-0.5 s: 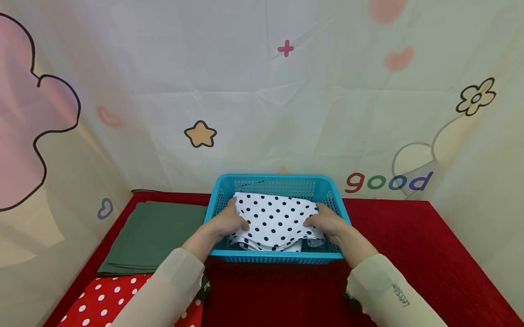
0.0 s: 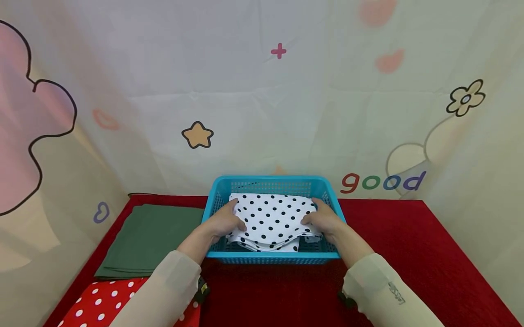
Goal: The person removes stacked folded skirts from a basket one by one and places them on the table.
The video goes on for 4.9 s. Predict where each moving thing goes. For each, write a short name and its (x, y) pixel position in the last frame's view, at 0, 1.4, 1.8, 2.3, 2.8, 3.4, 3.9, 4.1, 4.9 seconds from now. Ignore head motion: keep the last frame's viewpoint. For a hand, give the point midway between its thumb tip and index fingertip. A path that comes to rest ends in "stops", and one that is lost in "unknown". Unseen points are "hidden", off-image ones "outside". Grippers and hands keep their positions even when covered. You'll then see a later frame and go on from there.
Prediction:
folded white skirt with black polka dots: (273, 221) (274, 209) (275, 212) (275, 222) (275, 232) (276, 244) (275, 263) (274, 268) (271, 287)
left hand: (246, 209) (242, 191) (241, 194) (239, 202) (237, 208) (235, 212) (229, 224) (226, 229) (227, 256)
right hand: (307, 207) (313, 186) (314, 189) (315, 195) (315, 202) (316, 212) (316, 215) (315, 221) (312, 245)

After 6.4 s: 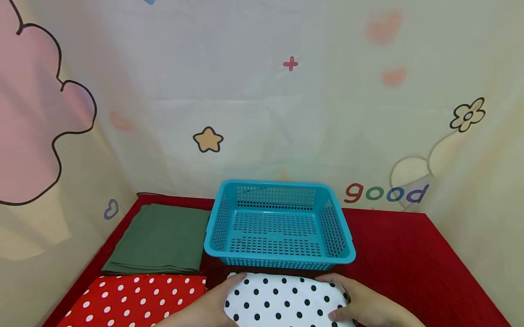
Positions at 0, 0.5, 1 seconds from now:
left hand: (251, 290) (241, 286) (216, 265)
right hand: (320, 288) (331, 282) (355, 253)

